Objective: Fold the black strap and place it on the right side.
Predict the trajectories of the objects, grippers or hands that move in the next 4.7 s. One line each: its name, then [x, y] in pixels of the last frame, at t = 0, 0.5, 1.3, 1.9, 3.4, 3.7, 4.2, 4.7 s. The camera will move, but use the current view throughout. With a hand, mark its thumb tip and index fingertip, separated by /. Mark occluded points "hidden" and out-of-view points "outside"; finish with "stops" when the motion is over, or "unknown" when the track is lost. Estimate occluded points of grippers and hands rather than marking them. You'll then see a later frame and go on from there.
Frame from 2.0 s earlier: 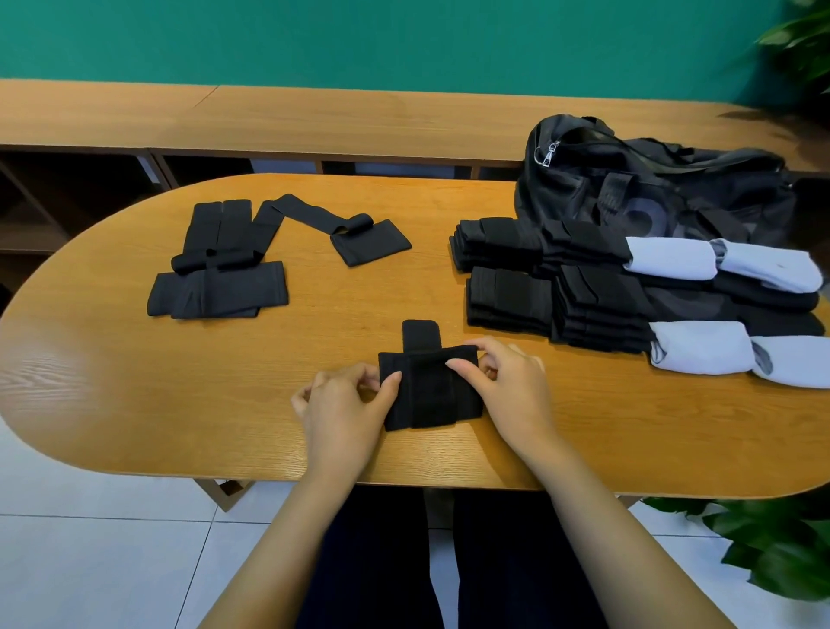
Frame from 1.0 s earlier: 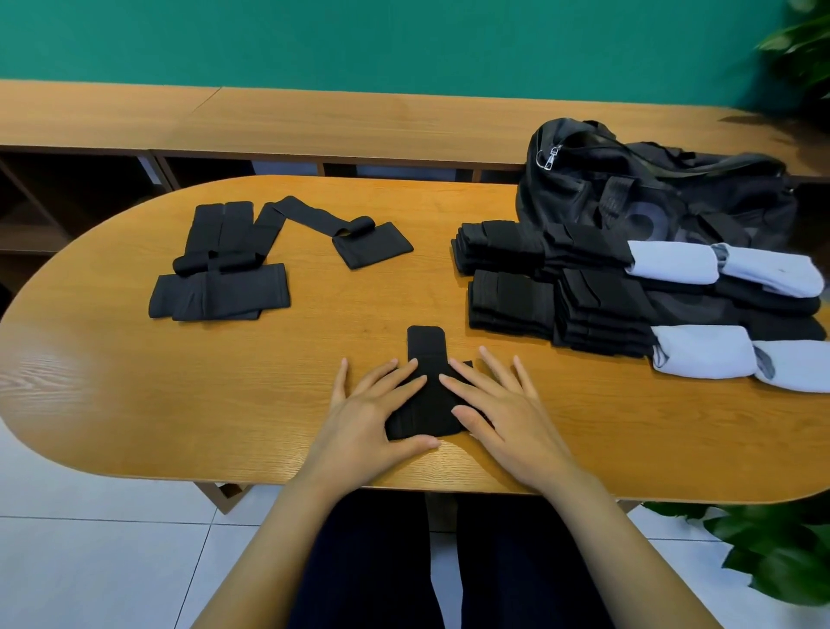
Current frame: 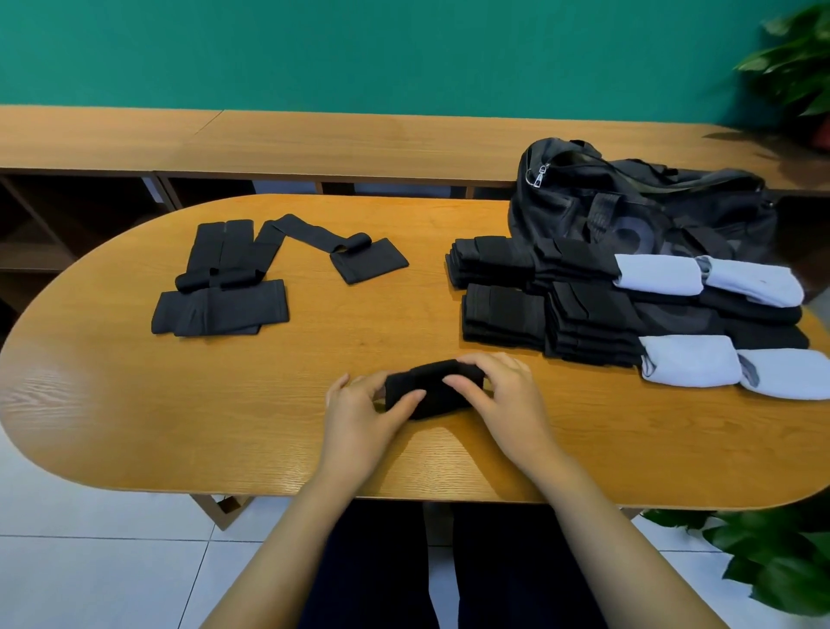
black wrist strap: [433, 388] [424, 380] [471, 281] [499, 297] stops
black wrist strap: [364, 258] [364, 258] [364, 258] [364, 258] [414, 359] [416, 365] [419, 373] [426, 406]
black wrist strap: [248, 301] [248, 301] [248, 301] [248, 301] [317, 327] stops
black wrist strap: [198, 311] [198, 311] [198, 311] [198, 311] [267, 337] stops
black wrist strap: [169, 310] [169, 310] [169, 310] [169, 310] [234, 328] stops
left hand: [421, 390]/[416, 372] [428, 421]/[404, 354] [368, 367]/[359, 332] [370, 368]/[370, 342] [344, 359]/[325, 329] [406, 404]/[392, 358] [398, 399]/[397, 380] [399, 429]/[392, 407]
right hand: [449, 374]/[449, 355] [443, 401]/[443, 379] [460, 333]/[481, 311] [467, 326]/[464, 321] [394, 409]/[402, 394] [439, 401]/[435, 362] [449, 409]/[445, 374] [466, 411]/[457, 394]

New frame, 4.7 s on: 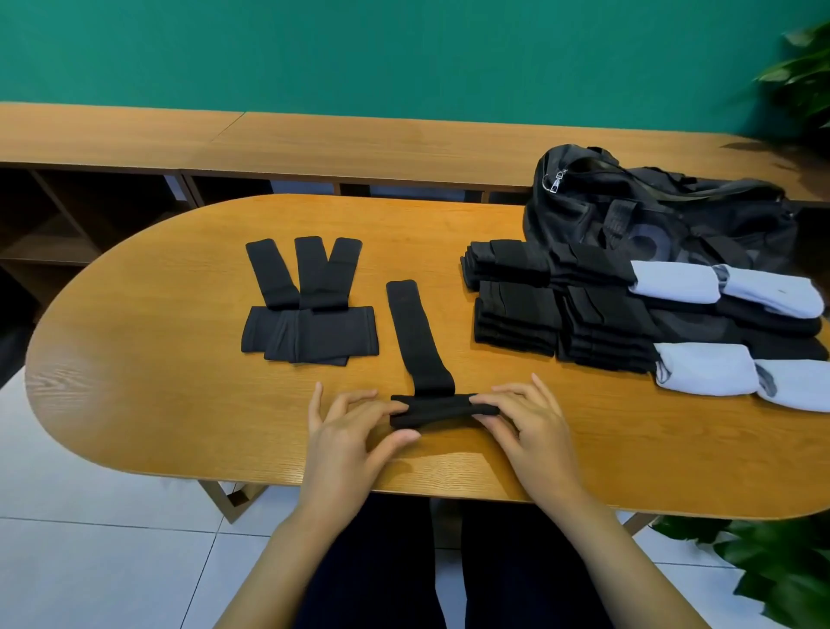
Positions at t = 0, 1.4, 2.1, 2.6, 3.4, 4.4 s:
left hand: [414, 425]/[407, 404] [451, 428]/[439, 371] [439, 440]/[441, 401] [440, 430]/[439, 413] [419, 370]/[405, 376] [428, 411]/[432, 374]
right hand: [479, 411]/[471, 394] [463, 423]/[452, 381] [460, 445]/[453, 409] [475, 417]/[465, 408] [458, 363]/[463, 361] [459, 412]/[444, 380]

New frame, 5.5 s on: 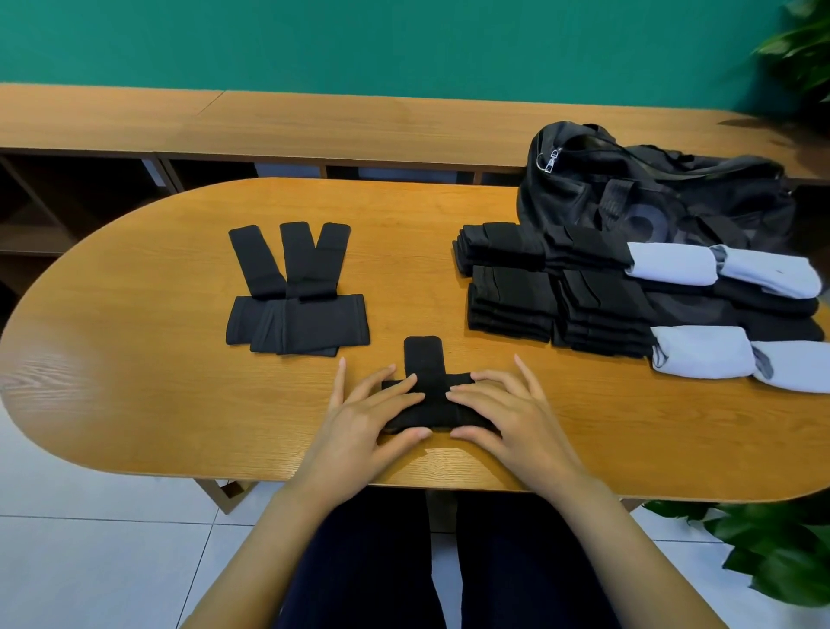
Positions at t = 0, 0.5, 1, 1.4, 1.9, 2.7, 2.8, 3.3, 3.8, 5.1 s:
black wrist strap: [432, 398] [436, 386] [429, 378] [421, 359] [463, 228] [501, 234] stops
black wrist strap: [327, 318] [327, 318] [327, 318] [327, 318] [327, 318] [327, 318] [327, 318] [331, 319] [407, 351] [425, 372]
black wrist strap: [275, 327] [275, 327] [275, 327] [275, 327] [275, 327] [275, 327] [275, 327] [279, 325] [303, 322] [304, 323]
left hand: [428, 426]/[426, 386] [417, 390]/[401, 387] [429, 409]/[411, 346] [419, 377]/[403, 346] [359, 345]/[343, 318] [365, 345]/[353, 325] [361, 340]/[350, 325] [336, 340]/[302, 316] [345, 343]/[312, 322] [411, 400]/[400, 372]
right hand: [451, 426]/[446, 388] [454, 371]/[459, 363] [465, 373]/[468, 341] [422, 407]/[421, 380] [462, 272]/[477, 254] [477, 261]/[467, 260] [445, 286]/[435, 282] [361, 364]/[355, 329] [449, 393]/[437, 366] [467, 372]/[460, 362]

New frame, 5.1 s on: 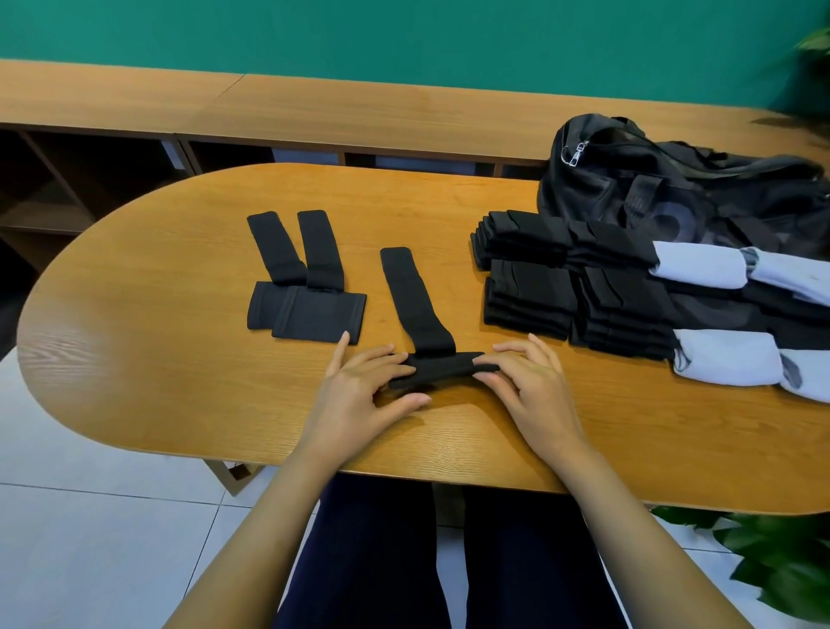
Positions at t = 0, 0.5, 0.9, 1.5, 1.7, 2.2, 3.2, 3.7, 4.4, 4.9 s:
black wrist strap: [440, 364] [435, 369] [421, 383] [442, 379] [444, 379] [443, 373] [453, 380] [447, 374] [446, 380] [446, 383]
left hand: [426, 392]/[414, 364] [406, 372]/[383, 392] [391, 370]/[361, 336] [448, 419]/[441, 350] [451, 414]/[441, 353] [442, 393]/[437, 358] [434, 366]/[422, 374] [424, 350]/[391, 308] [442, 415]/[434, 358] [439, 407]/[431, 374]
right hand: [483, 366]/[476, 356] [474, 359]/[476, 349] [453, 357]/[463, 341] [469, 387]/[453, 356] [467, 392]/[456, 359] [463, 407]/[458, 364] [478, 353]/[475, 357] [471, 339]/[475, 328] [450, 415]/[448, 361] [460, 408]/[453, 375]

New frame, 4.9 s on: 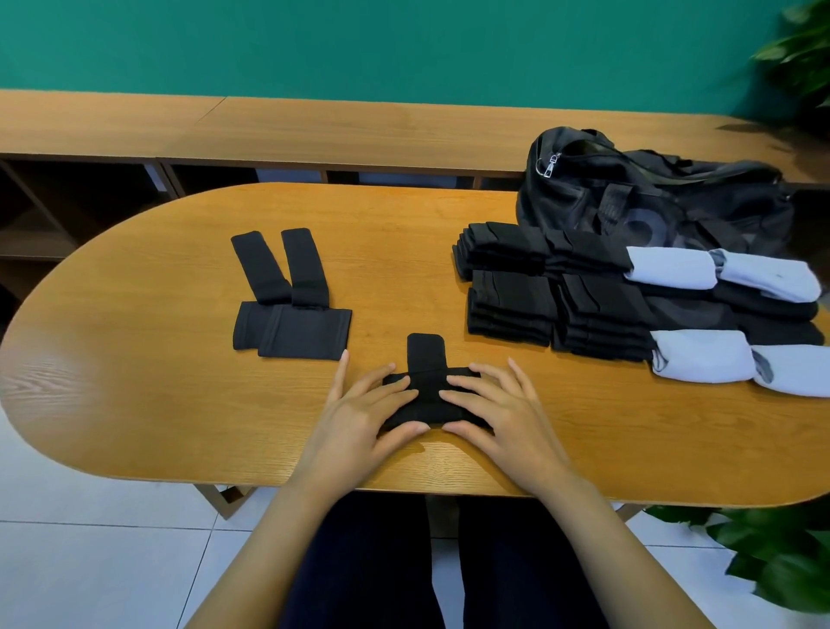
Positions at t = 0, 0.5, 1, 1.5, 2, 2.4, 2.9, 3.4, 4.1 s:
black wrist strap: [432, 394] [437, 387] [433, 381] [421, 364] [416, 311] [513, 278] [514, 284] stops
black wrist strap: [305, 327] [305, 327] [305, 327] [305, 327] [305, 327] [305, 327] [305, 327] [361, 340] [421, 362]
black wrist strap: [252, 322] [252, 322] [252, 322] [252, 322] [252, 322] [252, 322] [252, 322] [295, 334] [294, 334]
left hand: [425, 419]/[417, 386] [414, 388]/[415, 367] [414, 379]/[383, 324] [414, 387]/[392, 368] [338, 351]/[340, 327] [339, 353]/[343, 331] [352, 353]/[343, 334] [343, 352]/[329, 328] [399, 380]/[375, 330]
right hand: [447, 419]/[439, 386] [454, 379]/[452, 365] [461, 373]/[464, 344] [437, 399]/[437, 397] [413, 373]/[432, 340] [501, 314]/[520, 296] [474, 335]/[469, 314] [399, 371]/[378, 340] [455, 398]/[443, 366]

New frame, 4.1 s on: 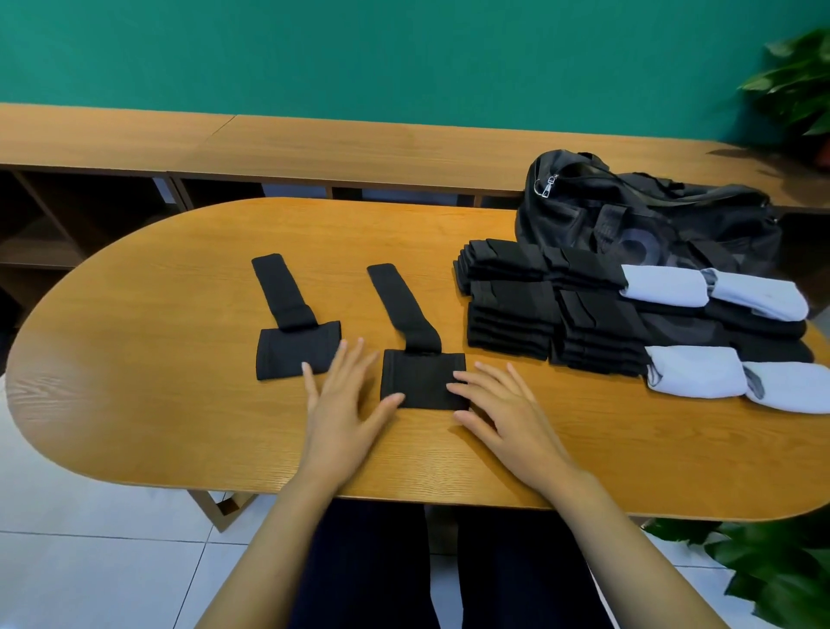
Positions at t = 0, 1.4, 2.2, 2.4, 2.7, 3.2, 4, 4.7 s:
black wrist strap: [423, 374] [422, 385] [418, 384] [419, 384] [418, 386] [422, 394] [436, 400] [434, 404]
left hand: [401, 391]/[379, 342] [392, 377]/[371, 347] [417, 408]/[413, 368] [413, 405]/[410, 374] [412, 405]/[406, 386] [406, 405]/[399, 391] [390, 388]/[378, 338] [402, 362]/[419, 338]
right hand: [456, 409]/[444, 378] [452, 363]/[460, 343] [432, 413]/[429, 368] [432, 415]/[432, 373] [441, 405]/[433, 382] [449, 397]/[443, 391] [470, 378]/[475, 348] [454, 396]/[451, 371]

